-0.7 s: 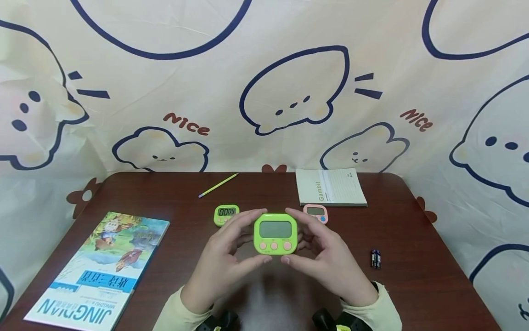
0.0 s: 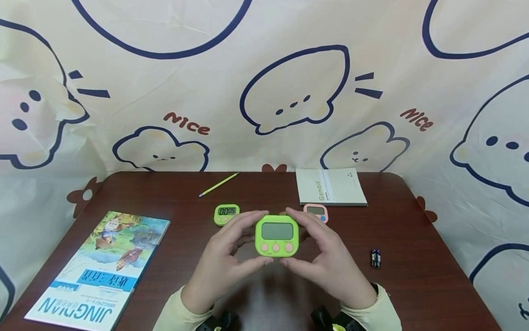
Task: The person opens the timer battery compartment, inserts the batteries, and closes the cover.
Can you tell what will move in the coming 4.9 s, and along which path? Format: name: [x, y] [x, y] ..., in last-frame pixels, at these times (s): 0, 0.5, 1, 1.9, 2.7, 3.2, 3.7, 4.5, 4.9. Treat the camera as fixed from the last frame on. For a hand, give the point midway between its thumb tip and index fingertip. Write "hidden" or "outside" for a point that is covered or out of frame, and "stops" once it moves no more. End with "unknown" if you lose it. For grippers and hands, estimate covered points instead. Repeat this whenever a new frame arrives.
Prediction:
green digital timer: [277, 235] [279, 237] [279, 243] [273, 237] [277, 242] [281, 246] [282, 248] [278, 244] [271, 239]
green battery cover: hidden hidden hidden [273, 221] [278, 225] [282, 227] [284, 226] [292, 219] [313, 229]
left hand: [265, 236] [266, 237] [264, 244] [258, 235] [271, 243] [276, 247] [277, 248] [271, 245] [265, 240]
right hand: [277, 235] [278, 239] [279, 240] [275, 238] [278, 230] [277, 231] [278, 232] [299, 222] [320, 228]

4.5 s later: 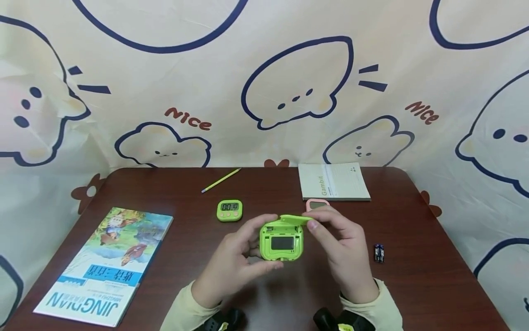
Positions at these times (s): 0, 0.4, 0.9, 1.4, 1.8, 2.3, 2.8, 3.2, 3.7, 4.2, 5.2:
green digital timer: [281, 241] [274, 236] [271, 235] stops
green battery cover: [295, 219] [316, 226] [312, 249] [312, 261] stops
black AAA battery: [382, 253] [382, 253] [382, 253] [382, 253] [382, 253] [382, 253] [381, 257] [384, 255] [388, 253] [390, 251] [323, 231]
left hand: [274, 241] [268, 237] [265, 236] stops
right hand: [301, 218] [323, 224] [315, 247] [313, 260] [313, 260] [333, 258] [377, 251] [388, 256] [383, 245] [387, 243] [331, 232]

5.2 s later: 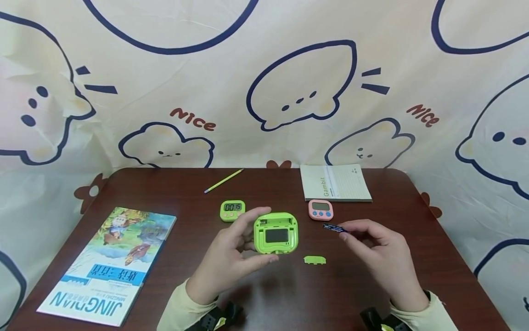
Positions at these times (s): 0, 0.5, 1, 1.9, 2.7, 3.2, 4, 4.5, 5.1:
green battery cover: [315, 260] [315, 260] [315, 260] [315, 260] [315, 260] [314, 260] [310, 247] [296, 215] [278, 216]
black AAA battery: [334, 228] [312, 227] [282, 227] [279, 229] [274, 223] [276, 223] [276, 223] [280, 226] [279, 228]
right hand: [335, 231] [316, 234] [288, 231] [290, 226] [302, 229] [308, 251] [310, 249] [301, 217] [285, 215]

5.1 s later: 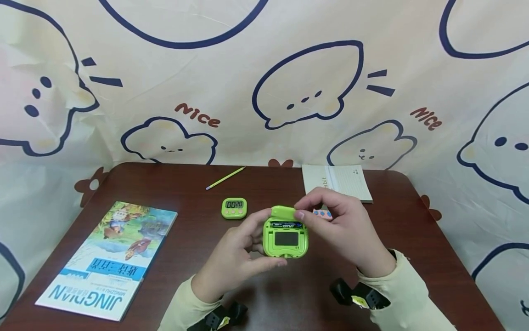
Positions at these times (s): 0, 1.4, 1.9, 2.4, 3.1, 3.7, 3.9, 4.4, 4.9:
green battery cover: [284, 213] [287, 223] [287, 224] [287, 223] [286, 221] [287, 220] [290, 222] hidden hidden
left hand: [278, 238] [281, 238] [281, 240] [280, 237] [277, 238] [279, 237] [279, 237] [275, 236] [267, 227]
right hand: [291, 213] [293, 223] [293, 224] [286, 237] [283, 238] [284, 239] [286, 238] [287, 234] [284, 233]

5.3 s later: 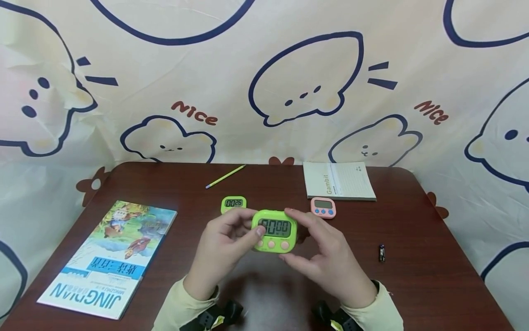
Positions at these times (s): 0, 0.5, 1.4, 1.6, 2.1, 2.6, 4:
green digital timer: [274, 231] [279, 231] [280, 229] [280, 229] [279, 229] [280, 227] [280, 217]
left hand: [259, 224] [268, 225] [273, 230] [273, 230] [271, 230] [272, 228] [268, 220]
right hand: [277, 234] [281, 234] [282, 230] [282, 230] [282, 230] [282, 228] [280, 219]

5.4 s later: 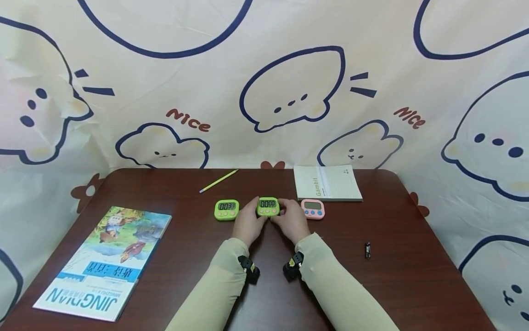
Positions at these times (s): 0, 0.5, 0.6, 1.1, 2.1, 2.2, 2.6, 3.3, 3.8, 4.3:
pink digital timer: [312, 209] [312, 209] [312, 209] [312, 209] [314, 208] [314, 208] [315, 203] [301, 200] [284, 216] [282, 228]
left hand: [258, 206] [257, 207] [257, 208] [267, 206] [305, 208] [305, 209] [301, 202] [287, 200] [267, 218] [264, 231]
right hand: [269, 209] [269, 210] [269, 209] [285, 204] [315, 209] [315, 208] [314, 207] [301, 202] [283, 218] [281, 230]

